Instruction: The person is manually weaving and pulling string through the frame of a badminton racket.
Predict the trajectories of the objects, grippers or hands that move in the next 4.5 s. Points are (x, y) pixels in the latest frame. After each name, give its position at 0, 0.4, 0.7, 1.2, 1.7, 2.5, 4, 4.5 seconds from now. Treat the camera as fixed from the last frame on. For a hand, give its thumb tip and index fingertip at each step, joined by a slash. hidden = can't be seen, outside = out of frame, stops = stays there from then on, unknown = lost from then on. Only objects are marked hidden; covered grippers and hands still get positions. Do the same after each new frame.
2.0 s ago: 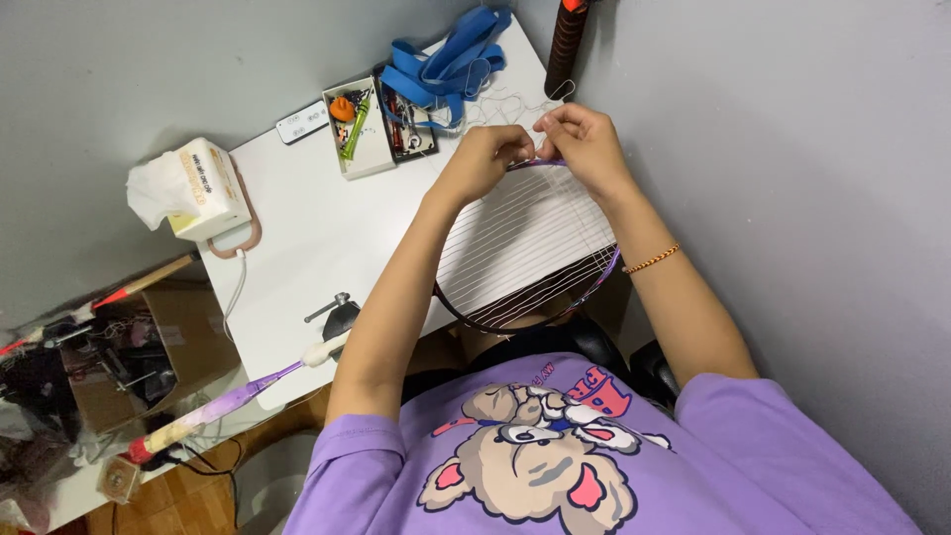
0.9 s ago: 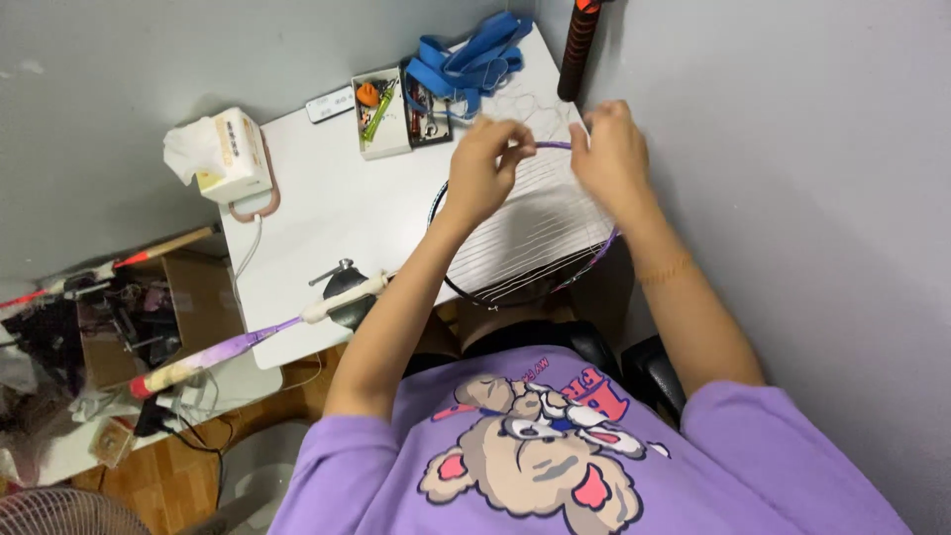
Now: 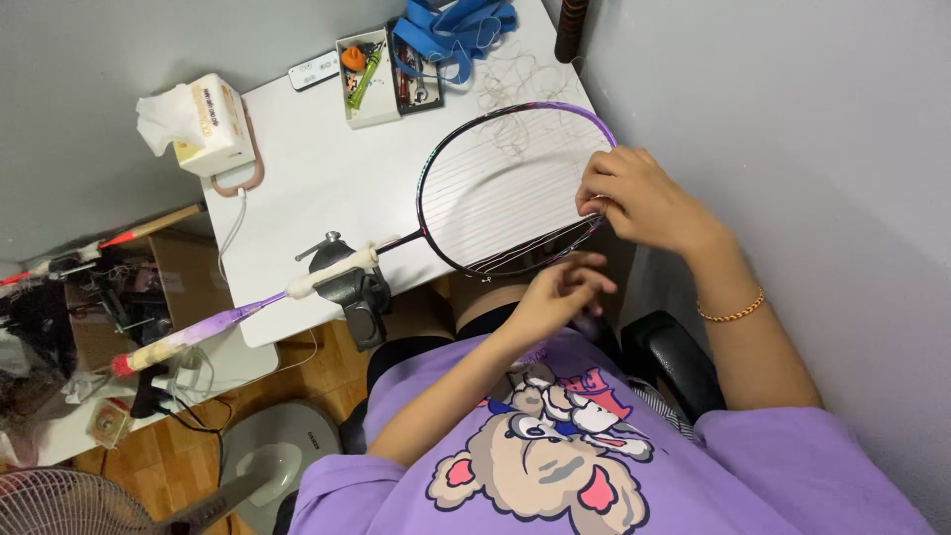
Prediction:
thin white racket string: (528, 104) (530, 108) (528, 108) (524, 109) (565, 209) (521, 212) (530, 139) (481, 180)
left hand: (596, 286)/(607, 270) (590, 278)/(583, 227) (593, 268)/(590, 226) (540, 263)/(547, 263) (203, 167)/(203, 156) (437, 194)/(454, 200) (513, 214)/(517, 176) (52, 163)/(64, 131)
right hand: (590, 207)/(591, 208) (587, 208)/(588, 211) (589, 220)/(586, 220) (583, 242)/(574, 235) (702, 233)/(709, 243) (523, 130)/(513, 118) (522, 193)/(531, 203) (644, 224)/(650, 233)

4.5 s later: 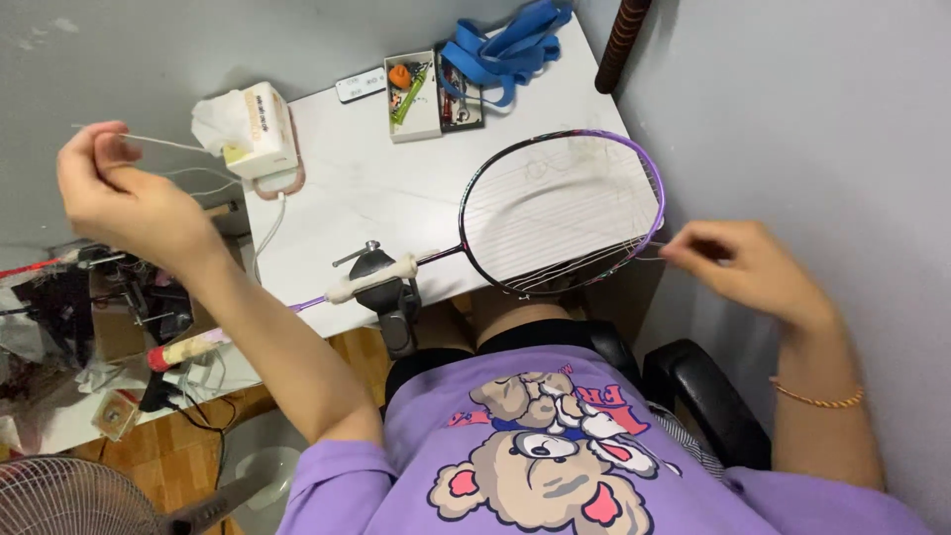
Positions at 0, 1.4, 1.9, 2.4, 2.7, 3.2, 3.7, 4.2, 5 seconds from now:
thin white racket string: (513, 201) (400, 196) (440, 188) (414, 192) (434, 179) (400, 181) (441, 192) (452, 193) (455, 191)
left hand: (119, 157)/(133, 128) (123, 119)/(155, 111) (454, 243)/(487, 231) (510, 292)/(505, 219) (409, 221)/(431, 219) (510, 310)/(514, 229) (128, 194)/(159, 198) (486, 255)/(521, 240) (598, 283)/(598, 273)
right hand: (669, 254)/(675, 264) (600, 266)/(604, 242) (555, 248)/(555, 254) (521, 270)/(518, 269) (515, 264)/(511, 248) (525, 289)/(527, 285) (597, 259)/(599, 253) (544, 313)/(546, 331) (614, 313)/(604, 291)

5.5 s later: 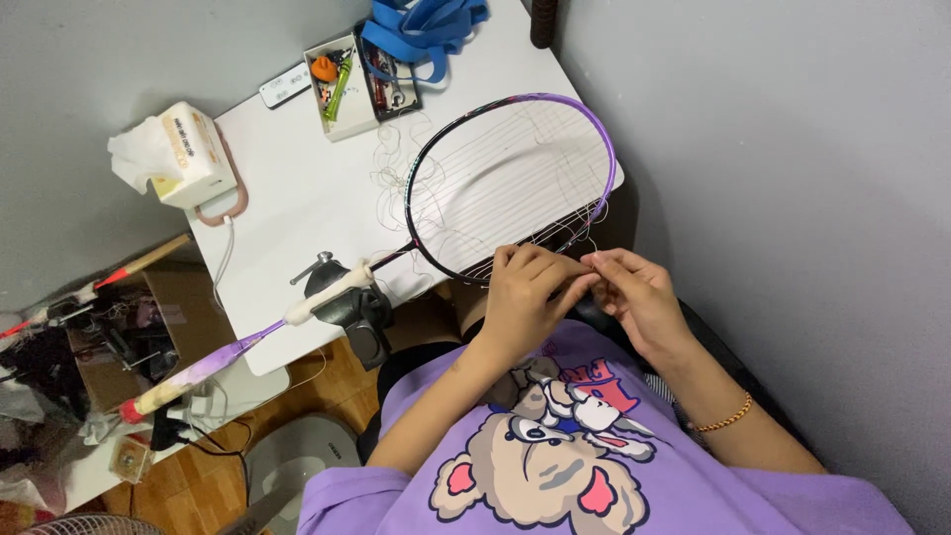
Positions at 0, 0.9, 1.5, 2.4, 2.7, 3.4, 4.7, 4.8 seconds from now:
thin white racket string: (404, 181) (411, 172) (415, 170) (449, 206) (465, 238) (482, 229) (487, 222) (490, 219)
left hand: (590, 279)/(584, 268) (571, 249)/(569, 240) (572, 238)/(573, 226) (509, 201)/(523, 181) (482, 131)/(485, 121) (522, 115)/(533, 115) (535, 108)/(537, 112) (501, 79)/(507, 79)
right hand: (604, 257)/(587, 261) (606, 251)/(594, 254) (603, 246)/(591, 246) (563, 231)/(581, 199) (509, 152)/(515, 147) (548, 144)/(557, 148) (542, 143)/(556, 148) (532, 137)/(558, 117)

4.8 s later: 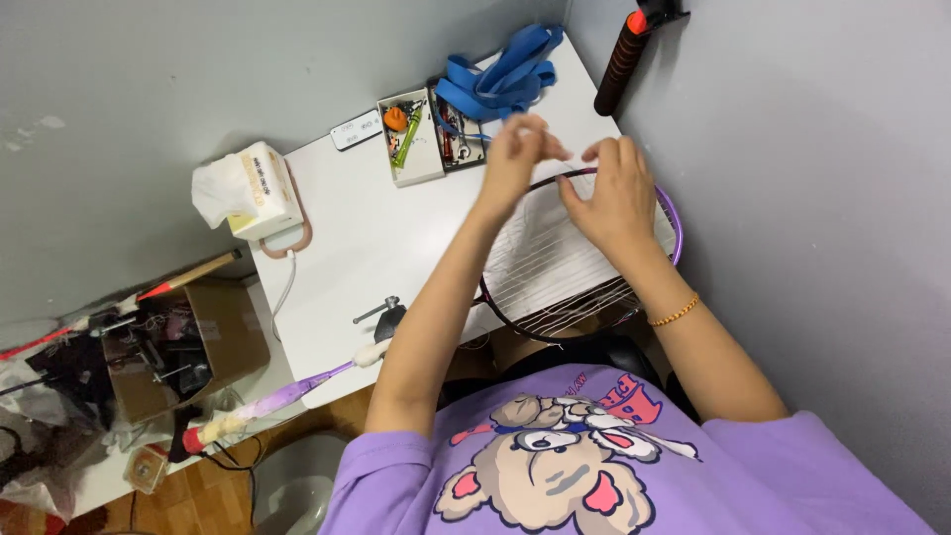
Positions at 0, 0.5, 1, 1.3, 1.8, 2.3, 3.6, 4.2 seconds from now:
thin white racket string: (517, 250) (503, 239) (491, 224) (484, 235) (449, 237) (440, 217) (399, 206) (411, 194)
left hand: (541, 126)/(546, 127) (170, 137)/(118, 114) (210, 144)/(222, 136) (360, 128)/(356, 141) (449, 216)/(442, 214) (307, 132)/(329, 140) (437, 193)/(447, 189) (458, 203)/(476, 207)
right hand: (566, 178)/(592, 163) (509, 172)/(501, 184) (518, 163)/(507, 156) (516, 179)/(510, 180) (411, 293)/(389, 299) (551, 124)/(539, 107) (432, 290)/(403, 254) (436, 300)/(417, 302)

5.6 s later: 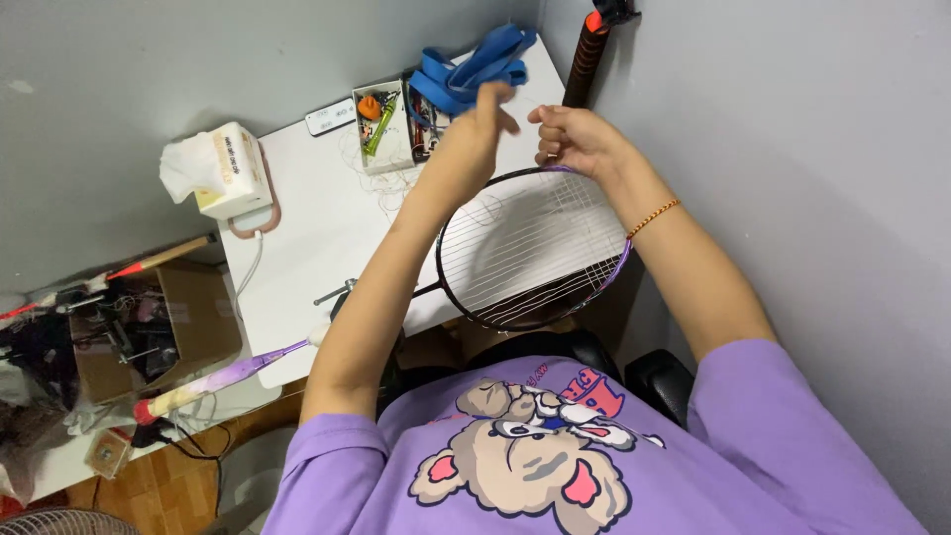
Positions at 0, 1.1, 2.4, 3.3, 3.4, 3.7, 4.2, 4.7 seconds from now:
left hand: (494, 127)/(506, 95) (526, 156)/(525, 164) (528, 156)/(526, 167) (525, 153)/(523, 159) stops

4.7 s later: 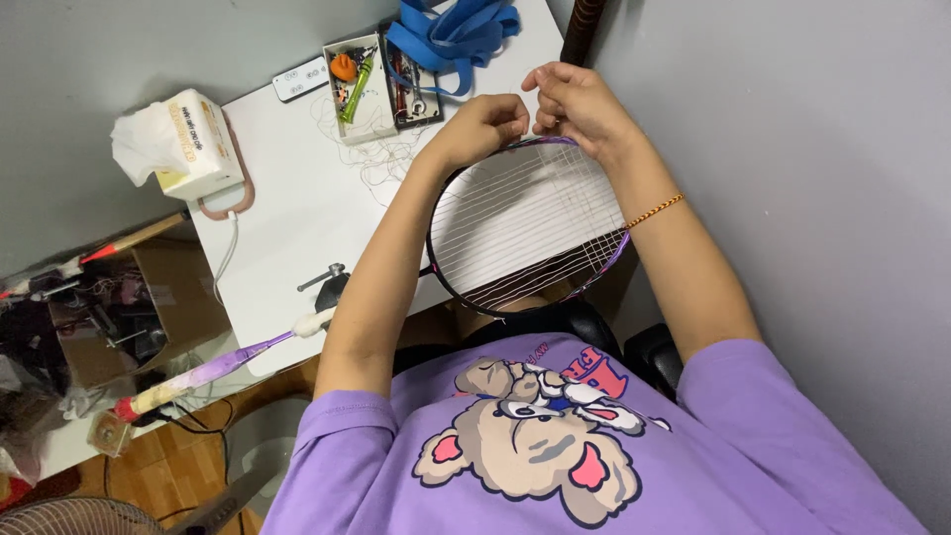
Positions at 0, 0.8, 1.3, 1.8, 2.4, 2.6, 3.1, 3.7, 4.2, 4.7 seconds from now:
thin white racket string: (377, 158) (379, 160) (387, 170) (430, 165) (454, 157) (446, 159) (440, 144) stops
left hand: (524, 127)/(519, 134) (525, 154)/(524, 140) (525, 150)/(518, 141) (547, 224)/(546, 217) (592, 289)/(598, 270) (596, 278)/(588, 230) (590, 266)/(596, 228) (590, 264)/(597, 230) (586, 264)/(594, 231) (597, 267)/(601, 235)
right hand: (536, 70)/(526, 88) (534, 67)/(523, 86) (536, 75)/(532, 80) (556, 210)/(557, 211) (599, 218)/(602, 215) (599, 211)/(597, 212) (600, 215)/(601, 212) stops

